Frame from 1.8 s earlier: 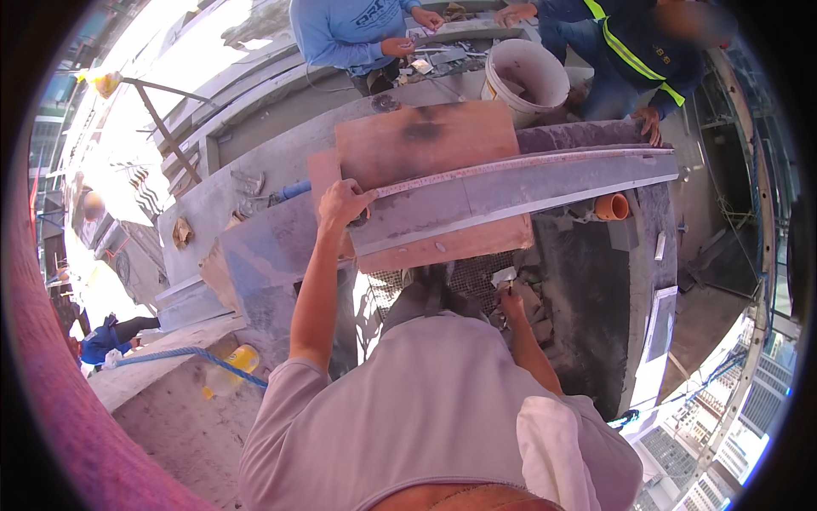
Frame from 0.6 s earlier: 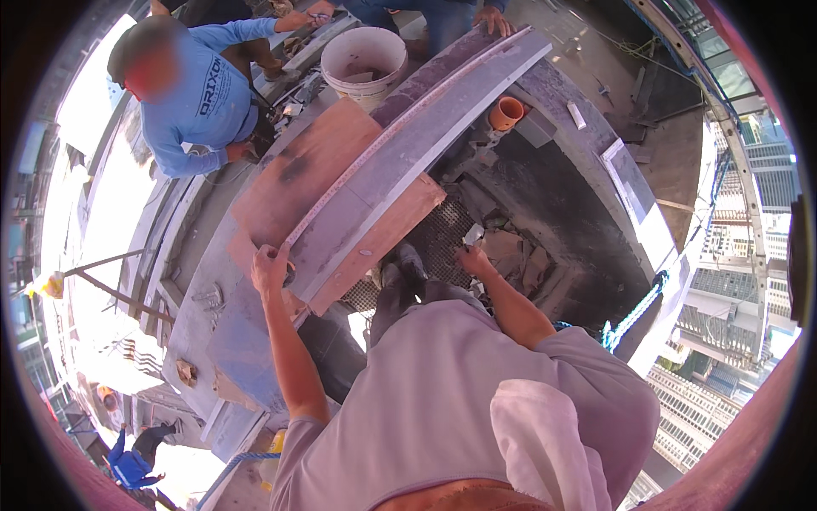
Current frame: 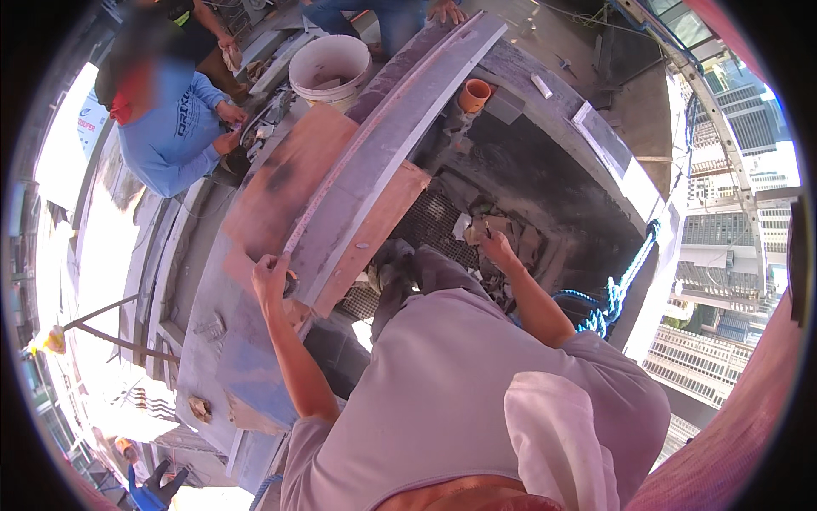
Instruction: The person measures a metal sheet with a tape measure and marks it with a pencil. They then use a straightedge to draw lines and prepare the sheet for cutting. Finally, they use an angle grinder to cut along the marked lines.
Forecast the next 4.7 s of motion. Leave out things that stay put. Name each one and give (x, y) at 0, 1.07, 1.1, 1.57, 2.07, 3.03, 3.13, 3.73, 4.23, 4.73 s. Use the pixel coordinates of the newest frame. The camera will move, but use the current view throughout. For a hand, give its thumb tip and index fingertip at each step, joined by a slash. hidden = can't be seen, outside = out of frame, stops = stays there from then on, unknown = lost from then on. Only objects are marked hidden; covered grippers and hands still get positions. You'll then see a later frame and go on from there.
tape measure: (286, 284) (298, 277) (298, 277) (296, 277) (291, 279) (412, 286) (416, 280) (455, 192) (460, 172) (492, 154)
black pencil: hidden hidden hidden hidden hidden hidden hidden (504, 141) (535, 138) (530, 131)
left hand: (285, 253)/(280, 263) (296, 249)/(293, 262) (296, 249)/(293, 262) (297, 250)/(293, 262) (295, 243)/(289, 263) (420, 262)/(418, 266) (424, 257)/(422, 257) (459, 168)/(459, 161) (462, 149)/(464, 136) (491, 135)/(492, 121)
right hand: (478, 234)/(479, 240) (459, 238)/(459, 241) (459, 239)/(459, 241) (464, 254)/(470, 259) (464, 258)/(468, 260) (506, 95)/(498, 93) (524, 86)/(520, 81) (497, 139)/(488, 137) (523, 128)/(523, 126) (516, 121)/(519, 118)

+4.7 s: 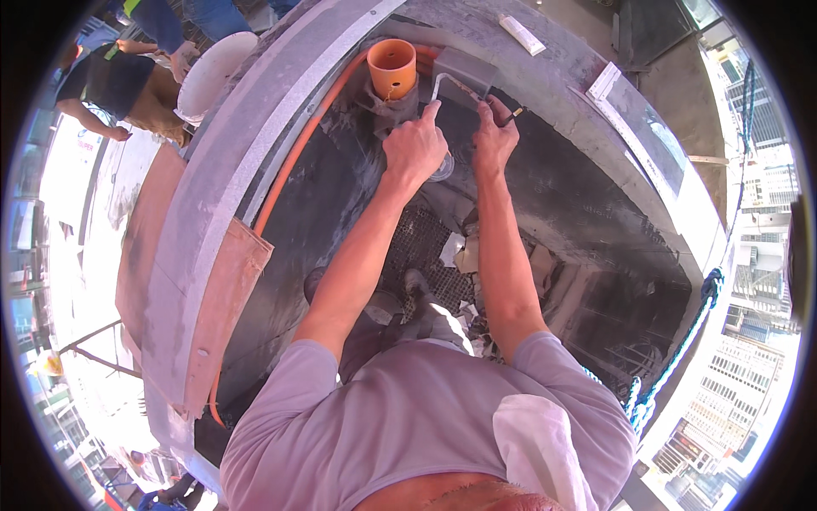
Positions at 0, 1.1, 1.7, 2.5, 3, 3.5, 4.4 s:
tape measure: (438, 166) (429, 126) (427, 126) (433, 123) stops
black pencil: (511, 118) (505, 97) (510, 98) (514, 97) stops
left hand: (431, 133)/(435, 107) (424, 94)/(422, 82) (422, 95)/(421, 84) (427, 92)/(425, 86) stops
right hand: (482, 103)/(490, 97) (487, 90)/(491, 92) stops

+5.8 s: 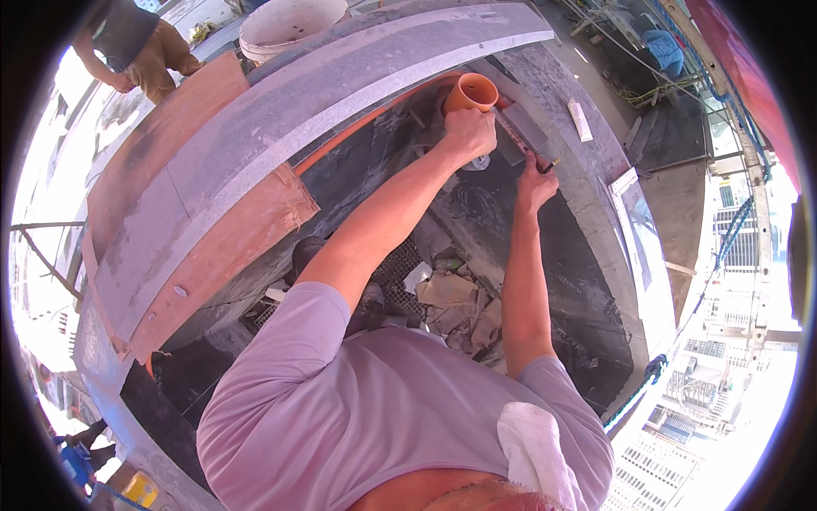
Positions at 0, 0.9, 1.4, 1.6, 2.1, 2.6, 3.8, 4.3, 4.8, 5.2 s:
tape measure: (475, 158) (462, 162) (455, 197) (429, 241) (410, 237) (273, 348) (113, 347) (115, 345) (116, 332) (121, 319)
black pencil: (549, 166) (548, 165) (548, 192) (508, 203) (494, 184) (570, 63) (370, 52) (464, 48) (381, 65) (274, 108)
left hand: (485, 130)/(482, 127) (470, 139)/(485, 127) (473, 170)/(495, 159) (453, 213)/(484, 195) (437, 206)/(465, 182) (288, 310)/(292, 283) (112, 302)/(122, 311) (121, 303)/(130, 314) (114, 286)/(121, 297) (118, 279)/(111, 282)
right hand: (531, 153)/(535, 157) (530, 151)/(533, 155) (538, 170)/(536, 170) (504, 189)/(483, 183) (479, 171)/(457, 166) (549, 46)/(540, 48) (350, 45)/(352, 60) (444, 53)/(445, 66) (448, 56)/(448, 64) (270, 69)/(255, 93)

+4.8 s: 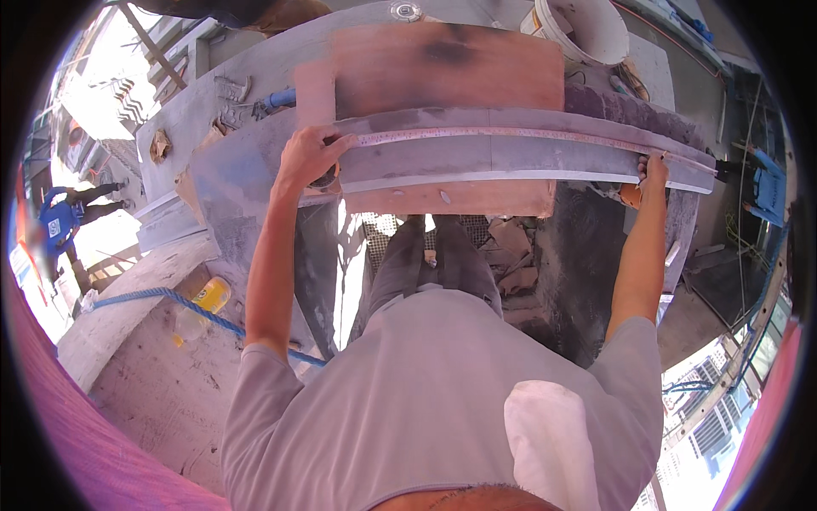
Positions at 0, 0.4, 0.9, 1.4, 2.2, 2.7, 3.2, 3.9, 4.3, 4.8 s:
tape measure: (324, 175) (331, 164) (331, 164) (332, 164) (402, 235) (343, 178) (358, 165) (386, 169) stops
black pencil: (624, 153) (573, 147) (530, 128) (542, 170) (530, 183) (523, 153) (508, 140) (512, 141) (512, 148) (501, 135)
left hand: (350, 140)/(340, 144) (352, 133)/(330, 124) (352, 131)/(333, 118) (351, 135)/(333, 121) (436, 205)/(435, 197) (376, 148)/(368, 158) (390, 134)/(373, 146) (410, 130)/(381, 135) stops
right hand: (650, 150)/(646, 153) (590, 124)/(567, 118) (523, 118)/(511, 114) (540, 156)/(541, 144) (525, 158)/(514, 150) (502, 141)/(507, 130) (488, 127)/(495, 120) (490, 129)/(496, 123) (488, 136)/(500, 125) (492, 116)/(478, 108)

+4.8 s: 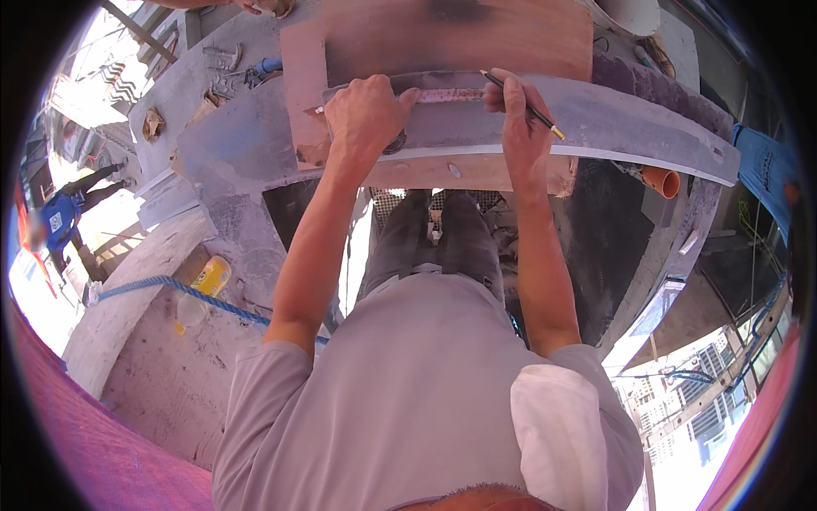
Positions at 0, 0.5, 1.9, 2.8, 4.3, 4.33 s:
tape measure: (392, 138) (392, 140) (396, 173) (392, 185) (405, 190) (405, 190)
black pencil: (523, 105) (475, 73) (550, 152) (523, 164) (473, 113) (473, 114)
left hand: (414, 95)/(381, 105) (419, 95)/(389, 100) (427, 126)/(399, 133) (418, 140)/(392, 147) (427, 140)/(401, 145) (427, 140)/(401, 144)
right hand: (514, 82)/(496, 72) (441, 81)/(442, 76) (534, 126)/(529, 112) (510, 142)/(521, 134) (443, 129)/(445, 123) (444, 129)/(445, 123)

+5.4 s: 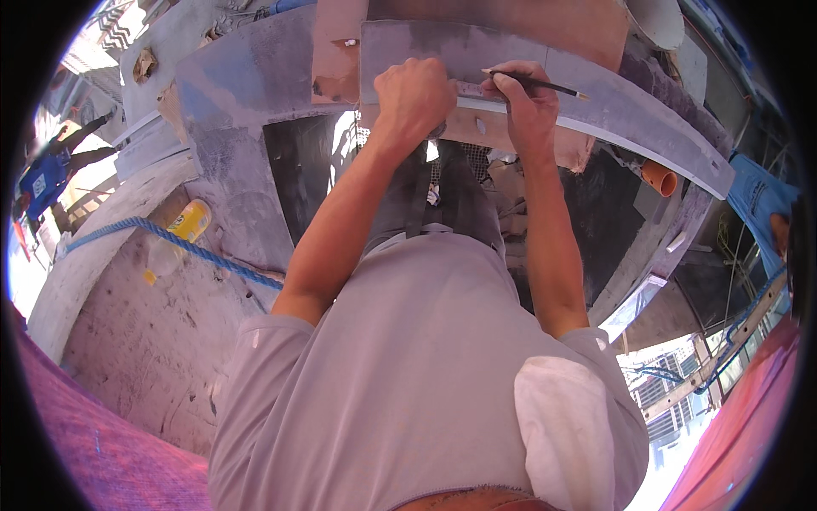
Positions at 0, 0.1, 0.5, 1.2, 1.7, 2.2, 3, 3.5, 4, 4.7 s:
tape measure: (433, 128) (421, 125) (257, 138) (223, 128) stops
black pencil: (536, 83) (561, 103) (526, 181) hidden hidden hidden (542, 60) (462, 111) (468, 124) (463, 125)
metal L-shaped try square: (638, 294) (638, 294) (638, 294) (638, 294) (639, 293) (683, 320) (469, 137) (425, 78) (431, 83) (437, 86)
left hand: (459, 88)/(430, 86) (456, 92)/(428, 89) (262, 90)/(233, 89) (171, 137)/(169, 134) (155, 108)/(150, 110) (211, 106)/(207, 93) (445, 49)/(433, 8) (393, 8)/outside (432, 29)/(416, 5) (429, 24)/(416, 5)
right hand: (500, 80)/(498, 71) (529, 101)/(527, 90) (503, 165)/(485, 179) (637, 261)/(632, 268) (650, 258)/(642, 272) (694, 304)/(688, 304) (521, 51)/(486, 51) (438, 125)/(442, 118) (445, 133)/(448, 131) (441, 135)/(444, 133)

